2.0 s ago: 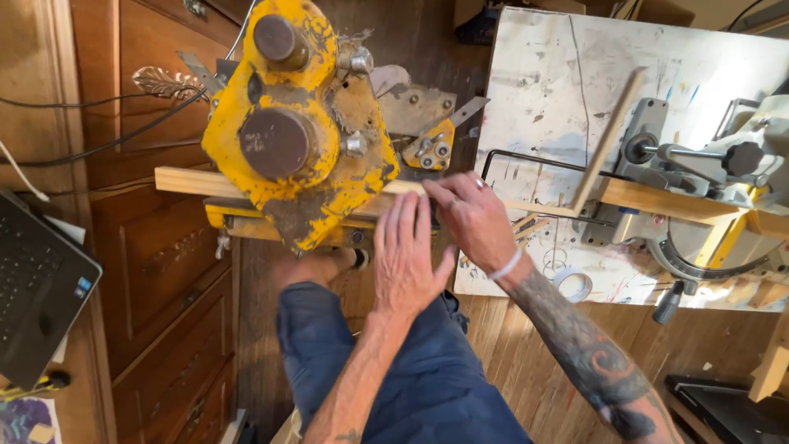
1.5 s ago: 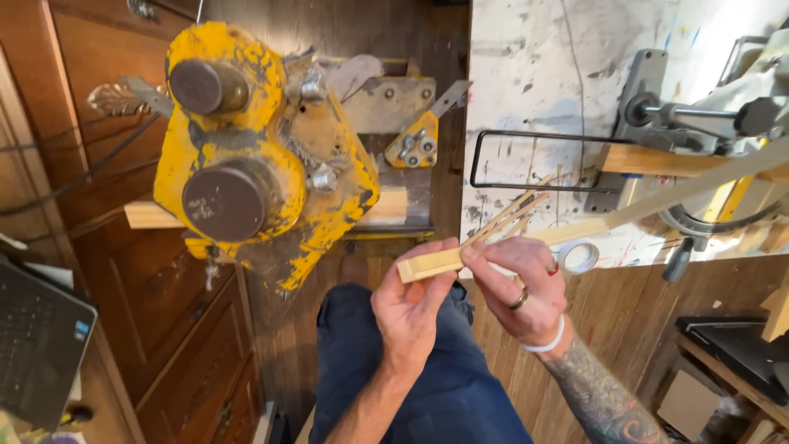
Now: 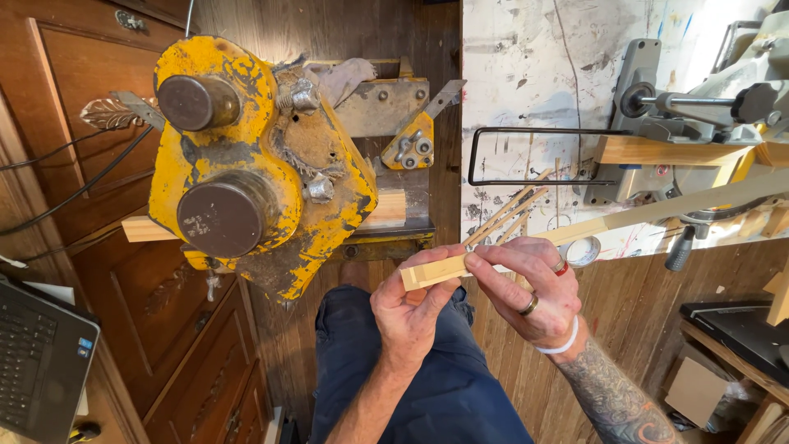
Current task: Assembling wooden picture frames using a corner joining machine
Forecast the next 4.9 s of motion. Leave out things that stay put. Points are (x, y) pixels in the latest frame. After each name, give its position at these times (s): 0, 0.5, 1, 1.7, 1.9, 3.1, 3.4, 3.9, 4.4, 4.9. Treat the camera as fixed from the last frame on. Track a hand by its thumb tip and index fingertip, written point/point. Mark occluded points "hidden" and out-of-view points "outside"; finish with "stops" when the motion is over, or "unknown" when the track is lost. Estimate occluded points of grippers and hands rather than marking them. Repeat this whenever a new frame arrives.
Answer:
L-shaped wooden frame piece: (607, 222) (615, 213) (565, 176) (555, 180) stops
left hand: (455, 281)/(445, 256) (426, 224)/(419, 204) (423, 233)/(406, 192) (428, 245)/(394, 188) stops
right hand: (480, 266)/(472, 258) (453, 218)/(436, 212) (419, 186)/(406, 179) (409, 187)/(396, 185) (410, 186)/(398, 183) (413, 188)/(401, 188) (410, 187)/(390, 183) (413, 186)/(400, 182) stops

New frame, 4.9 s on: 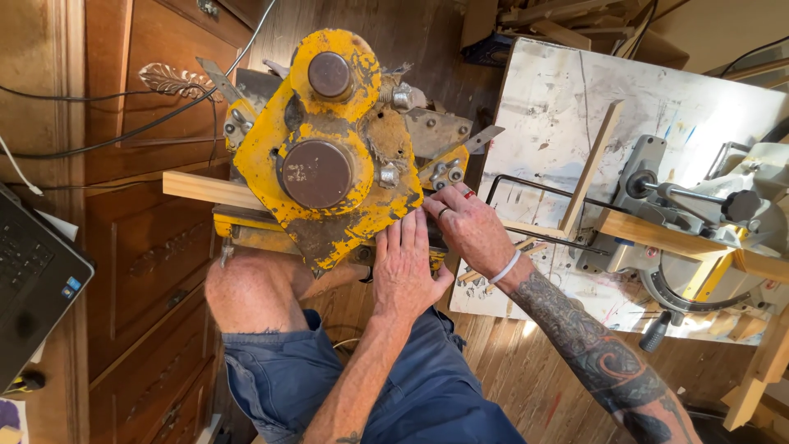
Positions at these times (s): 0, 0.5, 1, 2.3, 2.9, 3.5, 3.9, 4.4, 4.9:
L-shaped wooden frame piece: (563, 231) (563, 230) (565, 230) (566, 229) (563, 230) (567, 227) (566, 217) (554, 207) (572, 210)
left hand: (439, 268)/(420, 208) (439, 268)/(420, 206) (439, 268)/(419, 207) (438, 267)/(420, 206) (438, 268)/(418, 206) (439, 270)/(423, 209) (440, 258)/(429, 211) (447, 257)/(436, 224) (449, 253)/(430, 215)
right hand: (436, 211)/(422, 203) (435, 211)/(423, 202) (435, 210)/(422, 202) (437, 208)/(426, 203) (435, 209)/(427, 207) (437, 211)/(423, 204) (442, 212)/(436, 195) (445, 214)/(444, 195) (443, 206)/(441, 189)

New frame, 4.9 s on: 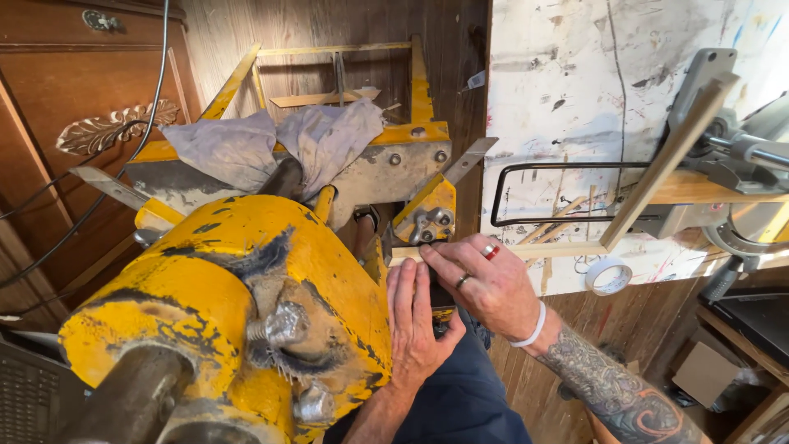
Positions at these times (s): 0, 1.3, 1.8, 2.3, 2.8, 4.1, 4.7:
L-shaped wooden frame piece: (607, 245) (600, 259) (597, 268) (597, 268) (601, 261) (595, 270) (598, 256)
left hand: (455, 308)/(423, 269) (453, 313)/(404, 262) (447, 307)/(406, 263) (446, 312)/(407, 266) (449, 312)/(406, 267) (451, 309)/(418, 266) (449, 309)/(427, 272)
right hand: (433, 269)/(425, 250) (429, 265)/(406, 255) (424, 268)/(404, 257) (425, 265)/(405, 256) (425, 261)/(405, 250) (432, 268)/(411, 256) (440, 271)/(424, 259)

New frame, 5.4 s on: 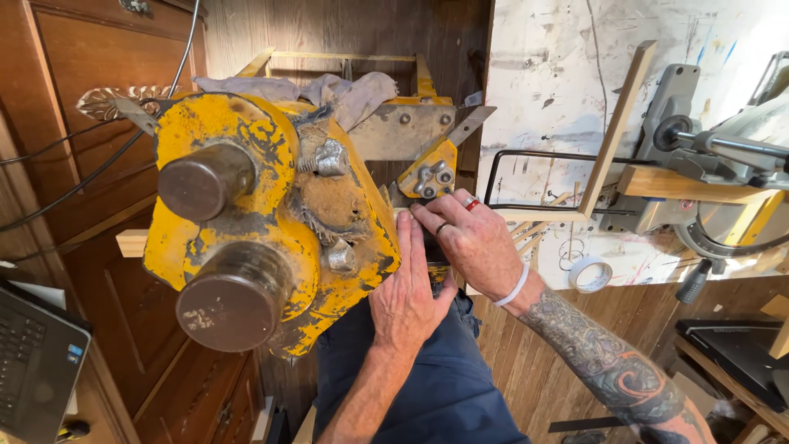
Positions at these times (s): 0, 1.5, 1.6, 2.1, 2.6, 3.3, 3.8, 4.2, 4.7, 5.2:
L-shaped wooden frame piece: (584, 213) (584, 220) (582, 218) (586, 223) (586, 222) (581, 217) (579, 214) (584, 221) (583, 218) (606, 223)
left hand: (445, 268)/(418, 217) (444, 273)/(416, 219) (444, 271)/(415, 220) (447, 270)/(416, 221) (443, 271)/(415, 222) (443, 271)/(413, 218) (443, 268)/(413, 220) (444, 272)/(414, 224) (442, 272)/(413, 221) (465, 284)/(444, 254)
right hand: (431, 219)/(415, 210) (427, 222)/(411, 214) (427, 222)/(411, 214) (427, 219)/(412, 213) (428, 219)/(411, 213) (425, 223)/(410, 213) (424, 219)/(409, 209) (425, 220)/(414, 215) (429, 220)/(414, 213) (441, 236)/(430, 218)

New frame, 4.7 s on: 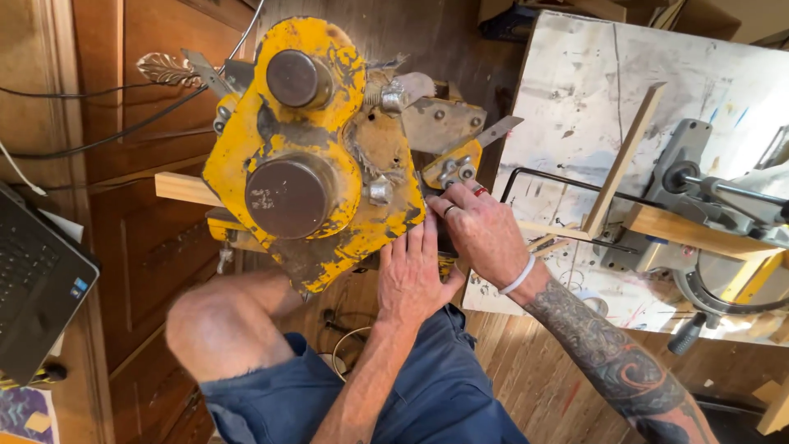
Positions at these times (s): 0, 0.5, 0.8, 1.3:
L-shaped wooden frame piece: (589, 232) (611, 233) (626, 255) (638, 255)
left hand: (449, 267)/(431, 212) (472, 274)/(457, 242) (465, 266)/(451, 240) (464, 263)/(465, 243)
right hand: (445, 214)/(432, 206) (456, 226)/(449, 207) (482, 263)/(486, 244) (492, 263)/(493, 247)

